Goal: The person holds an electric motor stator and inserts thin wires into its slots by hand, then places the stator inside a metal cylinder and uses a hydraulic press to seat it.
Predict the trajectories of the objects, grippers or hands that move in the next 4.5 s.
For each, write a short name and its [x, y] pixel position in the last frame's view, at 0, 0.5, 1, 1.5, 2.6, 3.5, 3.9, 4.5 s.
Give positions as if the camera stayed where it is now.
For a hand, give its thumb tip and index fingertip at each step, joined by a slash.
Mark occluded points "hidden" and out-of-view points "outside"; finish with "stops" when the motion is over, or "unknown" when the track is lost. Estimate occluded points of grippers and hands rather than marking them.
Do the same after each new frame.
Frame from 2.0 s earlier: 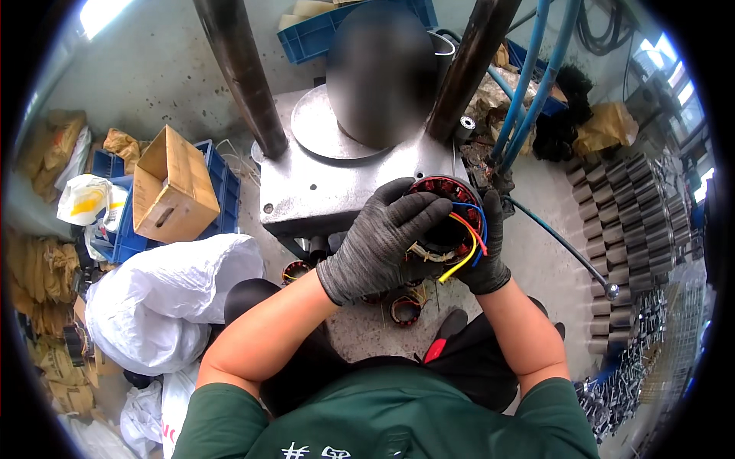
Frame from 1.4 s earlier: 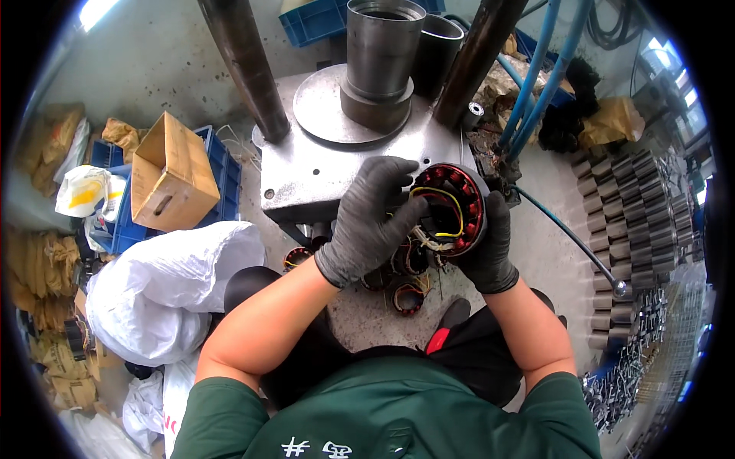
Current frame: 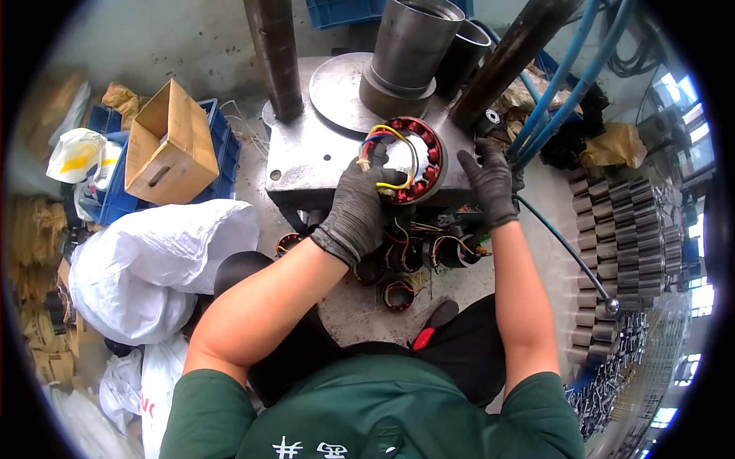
motor stator with colored wires: [403, 161] [386, 161] [411, 197] [416, 195] [420, 200] [412, 179] [410, 174] [417, 179]
left hand: [400, 174]/[396, 161] [379, 171]/[383, 160] [385, 189]/[395, 156] [399, 182]/[405, 159] [408, 193]/[409, 168] [398, 182]/[392, 153] [400, 179]/[388, 148] [406, 170]/[402, 150]
right hand: [459, 156]/[473, 143] [488, 169]/[484, 165] [494, 214]/[489, 196] [496, 222]/[489, 205] [473, 208]/[469, 195] [472, 154]/[474, 149] [468, 148]/[470, 140] [450, 171]/[446, 141]

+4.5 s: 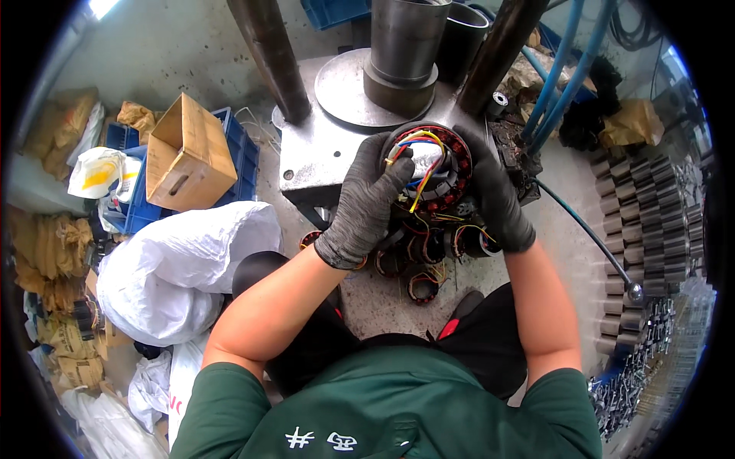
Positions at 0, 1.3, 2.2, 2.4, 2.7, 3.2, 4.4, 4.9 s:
motor stator with colored wires: [426, 168] outside outside outside outside outside hidden outside
left hand: [410, 158]/[408, 139] [449, 12]/outside [406, 4]/outside [413, 11]/outside [416, 8]/outside [424, 10]/outside [268, 368]/[257, 364] [284, 391]/[271, 390]
right hand: [459, 158]/[455, 128] [500, 164]/[479, 138] [425, 271]/[415, 236] [421, 270]/[419, 238] [427, 273]/[425, 237] [430, 289]/[426, 257] [514, 226]/[508, 221] [590, 254]/[592, 236]

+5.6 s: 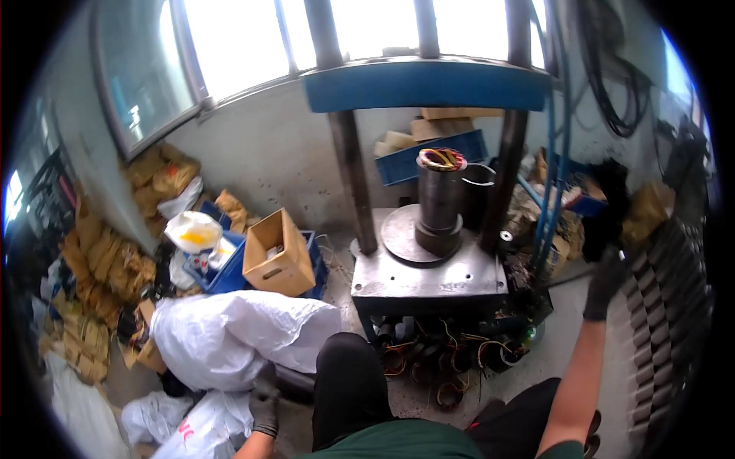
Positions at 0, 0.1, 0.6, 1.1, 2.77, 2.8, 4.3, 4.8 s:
shiny steel cylinder sleeve: [292, 386] [282, 346] [392, 154] [438, 133] [448, 136] [445, 136] stops
press lever with ball knob: [579, 275] [579, 271] [579, 277] [587, 284] [572, 318] [569, 317] [565, 335] [568, 325]
left hand: [278, 391]/[271, 390] [264, 357]/[262, 357] [353, 166]/[348, 166] [423, 110]/[408, 117] [454, 119]/[441, 112] [452, 120]/[439, 109] [445, 246]/[432, 220] [444, 244]/[433, 218]
right hand: [612, 254]/[626, 242] [611, 238]/[627, 225] [609, 246]/[624, 239] [621, 248]/[620, 247] [580, 342]/[571, 333] [578, 346]/[569, 336] [573, 379]/[578, 380] [584, 370]/[580, 363]

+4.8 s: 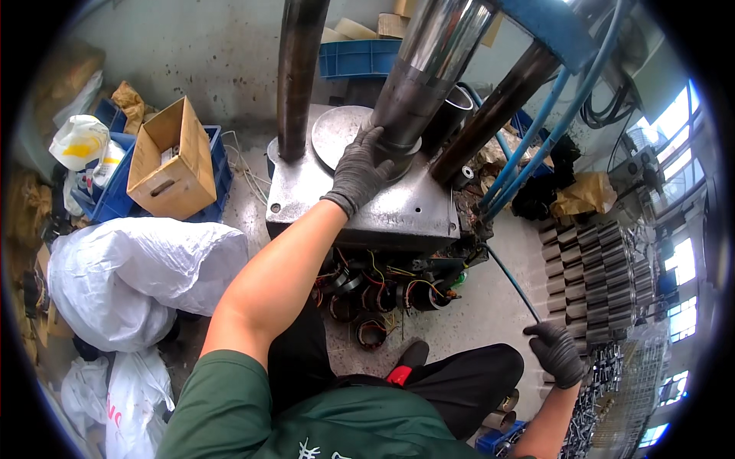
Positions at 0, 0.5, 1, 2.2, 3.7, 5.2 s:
press lever with ball knob: [517, 289] [512, 297] [548, 241] [512, 293] stops
right hand: [533, 342]/[528, 333] [522, 353]/[517, 346] [605, 203]/[619, 187] [519, 346]/[525, 347] [526, 338]/[532, 342] [533, 342]/[525, 334]

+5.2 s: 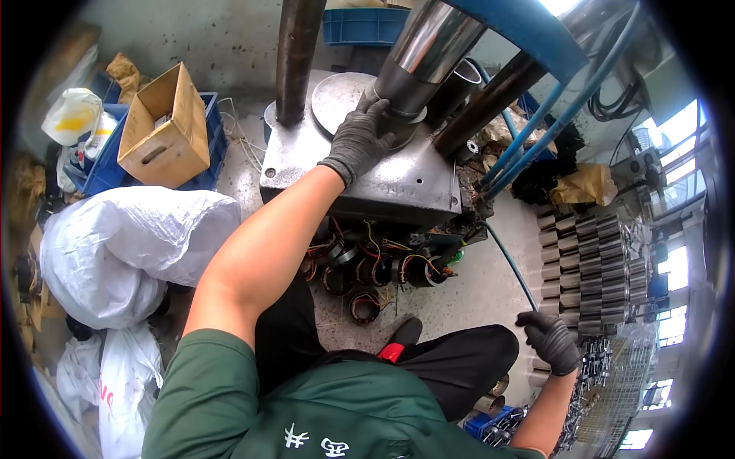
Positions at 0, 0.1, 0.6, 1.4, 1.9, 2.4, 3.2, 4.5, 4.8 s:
press lever with ball knob: [516, 273] [516, 271] [515, 272] [518, 266] [545, 236] [538, 211] [542, 213] [533, 259] [498, 237]
right hand: [530, 327]/[522, 318] [529, 327]/[521, 316] [528, 328]/[520, 319] [537, 316]/[532, 302] [605, 219]/[602, 211] [596, 174]/[599, 164] [596, 171]/[597, 174] [569, 272]/[575, 266] [543, 243]/[551, 221]

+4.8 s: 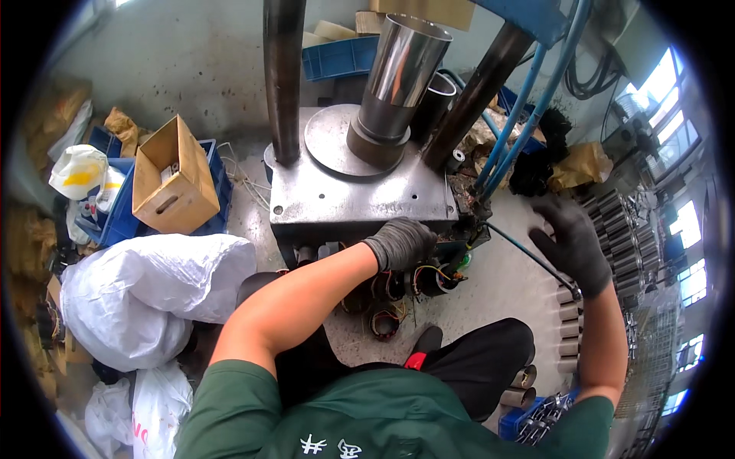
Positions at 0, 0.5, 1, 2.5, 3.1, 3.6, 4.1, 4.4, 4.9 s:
motor stator with colored wires: hidden hidden hidden hidden hidden [467, 360] [505, 327] [521, 343] hidden
shiny steel cylinder sleeve: [407, 62] [402, 65] [435, 120] [436, 277] [507, 344] [458, 362] [494, 330] [511, 345] hidden
gray cylindrical press fixture: [380, 131] [380, 131] [382, 121] [394, 178] [386, 177] [388, 181] [388, 184] [404, 192] [407, 193]
left hand: [421, 258]/[423, 249] [432, 193]/[424, 181] [388, 151]/[390, 140] [413, 140]/[387, 136] [402, 132]/[378, 127] [407, 132]/[386, 130] [407, 135]/[393, 134] [420, 144]/[407, 143] [399, 147]/[401, 141]
right hand: [535, 231]/[539, 209] [395, 34]/[386, 27] [418, 164]/[412, 131] [452, 298]/[447, 291] [498, 342]/[496, 341] [450, 365]/[450, 364] [496, 332]/[496, 328] [515, 338]/[516, 338] [480, 282]/[478, 274]

